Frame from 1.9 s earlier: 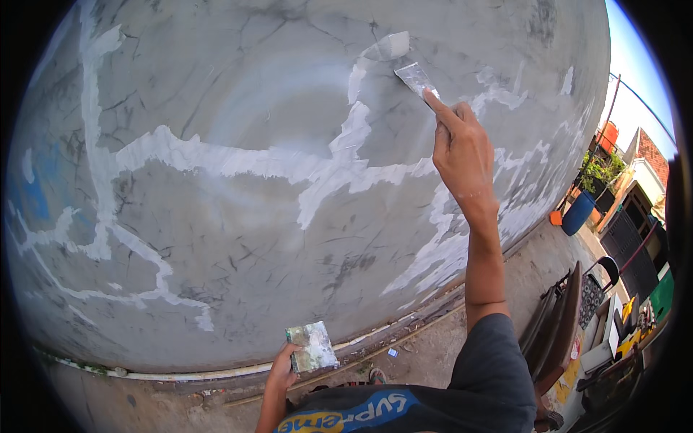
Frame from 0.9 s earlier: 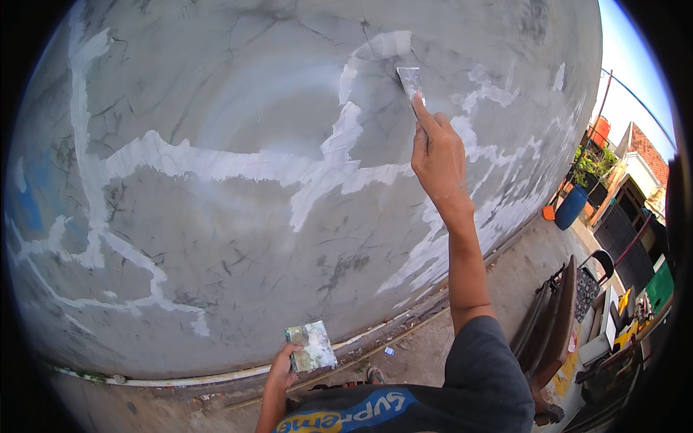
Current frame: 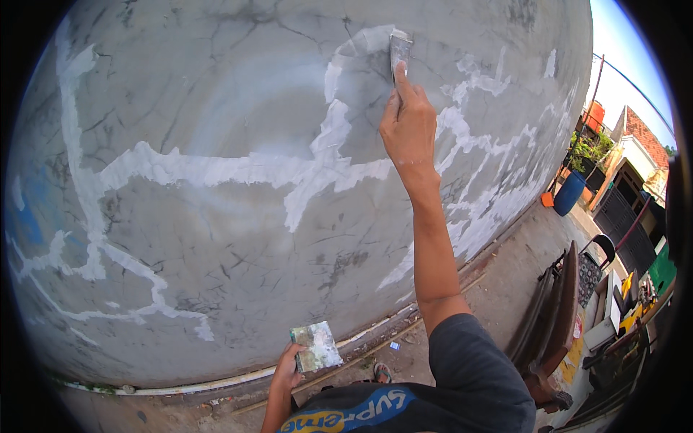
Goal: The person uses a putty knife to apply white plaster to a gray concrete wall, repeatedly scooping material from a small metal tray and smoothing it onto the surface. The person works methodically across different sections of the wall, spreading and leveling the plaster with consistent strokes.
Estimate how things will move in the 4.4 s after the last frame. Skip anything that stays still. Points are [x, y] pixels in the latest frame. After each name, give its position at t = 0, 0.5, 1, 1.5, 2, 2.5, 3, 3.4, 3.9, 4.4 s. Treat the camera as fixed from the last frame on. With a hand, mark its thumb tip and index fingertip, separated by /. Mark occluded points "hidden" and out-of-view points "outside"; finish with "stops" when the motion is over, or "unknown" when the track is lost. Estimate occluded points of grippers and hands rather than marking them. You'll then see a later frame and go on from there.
metal putty knife: [400, 65] [412, 63] [401, 74] [409, 75] [403, 76] [407, 81] [403, 78] [421, 73] [431, 77] [415, 38]
small square metal plaster tray: [316, 346] [319, 347] [316, 348] [316, 347] [316, 347] [314, 350] [320, 346] [318, 347] [305, 346] [348, 328]
left hand: [300, 345]/[308, 340] [303, 345]/[309, 341] [301, 347]/[309, 342] [302, 346]/[311, 341] [301, 344]/[309, 340] [300, 347]/[307, 342] [305, 344]/[313, 339] [302, 344]/[310, 339] [290, 345]/[297, 339] [336, 331]/[339, 324]
right hand: [394, 96]/[396, 67] [422, 86]/[411, 61] [395, 93]/[402, 67] [408, 99]/[404, 77] [401, 99]/[400, 75] [400, 104]/[405, 79] [397, 101]/[402, 75] [422, 98]/[419, 77] [465, 98]/[431, 72] [457, 38]/[409, 40]

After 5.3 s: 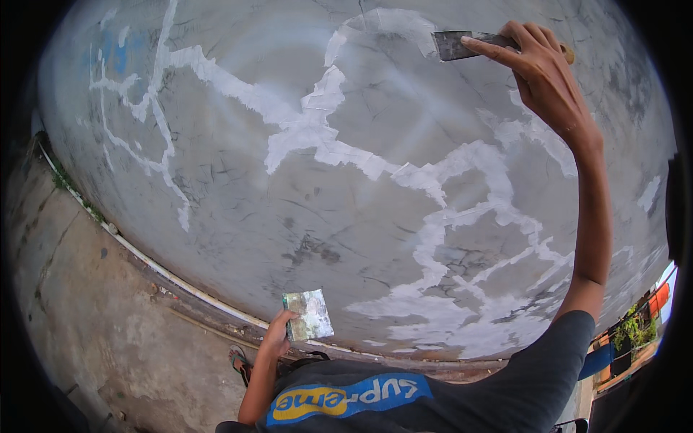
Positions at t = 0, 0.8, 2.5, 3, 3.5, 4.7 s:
metal putty knife: [476, 44] [360, 264] [378, 330] [369, 308] [355, 315] [488, 96]
small square metal plaster tray: [307, 315] [318, 298] [300, 335] [306, 329] [304, 325] [283, 317]
left hand: [294, 312]/[302, 308] [301, 295]/[316, 288] [282, 327]/[294, 312] [291, 320]/[301, 310] [292, 315]/[301, 310] [270, 313]/[282, 307]
right hand: [518, 54]/[470, 39] [383, 280]/[356, 263] [374, 331]/[375, 336] [375, 310]/[375, 306] [364, 319]/[364, 315] [505, 137]/[491, 98]

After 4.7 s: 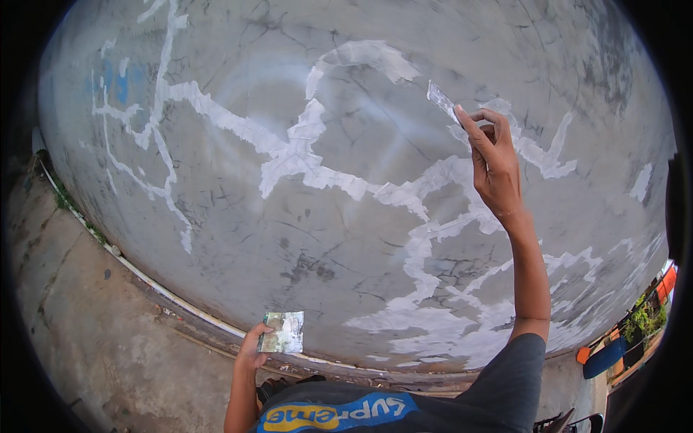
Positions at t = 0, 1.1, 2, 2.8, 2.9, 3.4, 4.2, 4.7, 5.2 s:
metal putty knife: [454, 109] [432, 83] [434, 84] [434, 96] [446, 104] [449, 107] [465, 101] [469, 104] [431, 127]
small square metal plaster tray: [281, 332] [301, 335] [279, 325] [286, 321] [284, 322] [283, 322] [301, 333] [300, 332] [283, 325]
left hand: [268, 329]/[280, 323] [288, 329]/[299, 324] [267, 318]/[278, 315] [273, 312]/[285, 311] [272, 313]/[283, 311] [270, 315]/[281, 312] [288, 326]/[301, 323] [287, 325]/[298, 324] [272, 315]/[285, 314]
right hand: [475, 147]/[455, 111] [471, 103]/[435, 81] [472, 127]/[435, 85] [464, 136]/[430, 98] [473, 143]/[441, 104] [484, 140]/[446, 106] [509, 128]/[462, 101] [490, 146]/[466, 107] [428, 161]/[426, 125]

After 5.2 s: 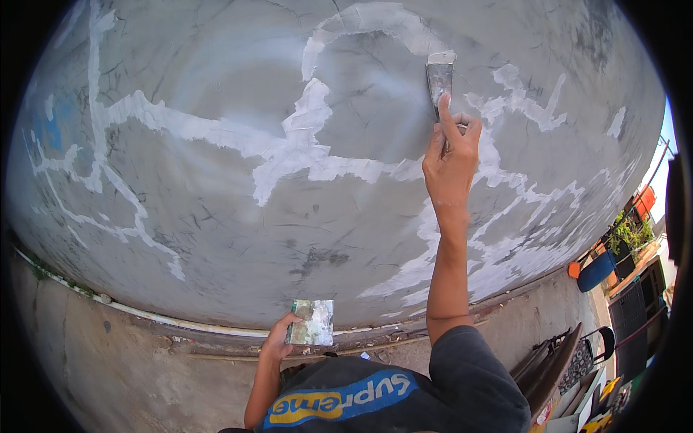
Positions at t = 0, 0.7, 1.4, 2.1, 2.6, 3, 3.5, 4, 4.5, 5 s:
metal putty knife: [442, 95] [467, 110] [470, 89] [446, 113] [467, 99] [436, 128] [467, 102] [461, 106] [464, 113] [480, 97]
small square metal plaster tray: [311, 323] [281, 316] [292, 315] [287, 315] [288, 315] [288, 316] [292, 318] [292, 318] [292, 315] [298, 316]
left hand: [298, 317]/[308, 310] [271, 308]/[283, 305] [282, 306]/[293, 304] [278, 306]/[288, 304] [280, 306]/[290, 306] [280, 308]/[292, 306] [283, 308]/[293, 307] [280, 307]/[290, 306] [282, 305]/[294, 306] [288, 307]/[298, 307]
right hand: [440, 131]/[438, 95] [471, 142]/[470, 112] [470, 119]/[472, 89] [455, 141]/[458, 109] [460, 135]/[468, 102] [440, 154]/[446, 121] [465, 131]/[469, 100] [443, 132]/[454, 105] [458, 138]/[464, 114] [499, 138]/[482, 101]

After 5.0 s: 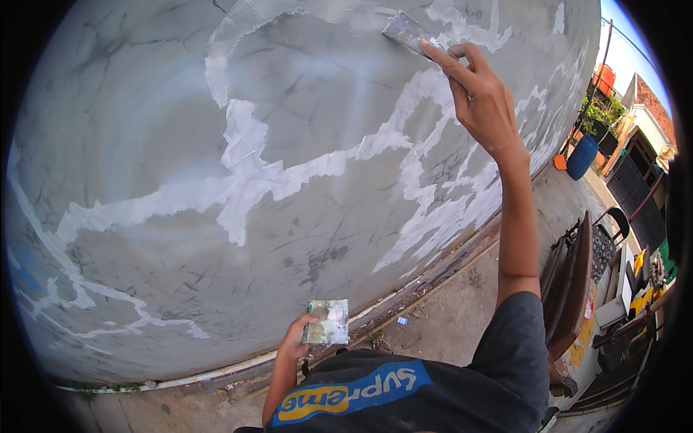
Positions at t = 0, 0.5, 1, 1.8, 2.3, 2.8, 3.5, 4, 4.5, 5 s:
metal putty knife: [422, 43] [421, 47] [402, 56] [426, 54] [411, 64] [407, 70] [437, 42] [433, 36] [437, 39] [442, 57]
small square metal plaster tray: [326, 322] [336, 317] [323, 329] [315, 338] [308, 339] [311, 341] [333, 333] [357, 326] stops
left hand: [313, 317]/[322, 312] [321, 316]/[329, 310] [310, 327]/[318, 320] [302, 335]/[312, 329] [294, 336]/[305, 330] [297, 337]/[308, 332] [319, 331]/[328, 323] [345, 325]/[350, 315] stops
right hand: [456, 78]/[426, 47] [445, 83]/[424, 52] [397, 92]/[401, 56] [437, 73]/[431, 52] [422, 92]/[417, 69] [394, 104]/[405, 72] [480, 62]/[434, 38] [476, 54]/[431, 33] [472, 60]/[439, 38] [448, 90]/[443, 56]

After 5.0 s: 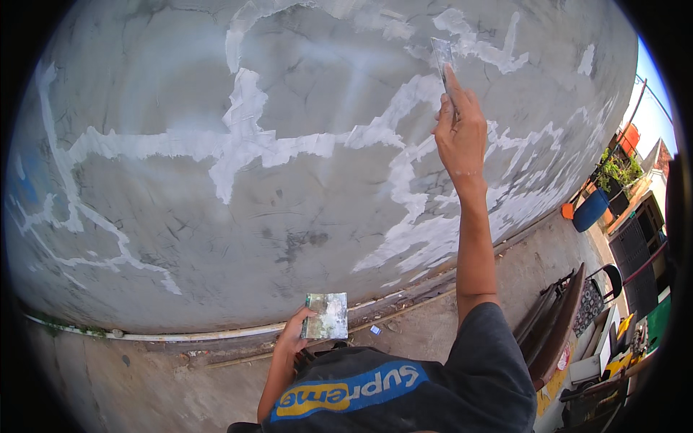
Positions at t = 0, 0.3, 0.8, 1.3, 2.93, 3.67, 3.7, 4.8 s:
metal putty knife: [446, 66] [415, 63] [428, 61] [423, 52] [303, 341] [366, 364] [364, 367] [378, 362]
small square metal plaster tray: [325, 315] [307, 321] [296, 319] [289, 321] [271, 341] [315, 386] [316, 385] [319, 391]
left hand: [312, 313]/[320, 306] [295, 316]/[305, 311] [282, 312]/[294, 309] [275, 315]/[286, 308] [258, 336]/[263, 317] [301, 385]/[289, 363] [302, 385]/[291, 363] [310, 392]/[301, 368]
right hand: [447, 98]/[447, 65] [410, 96]/[416, 60] [430, 93]/[431, 66] [423, 85]/[423, 55] [306, 339]/[306, 351] [384, 369]/[367, 360] [382, 370]/[364, 363] [389, 368]/[379, 361]

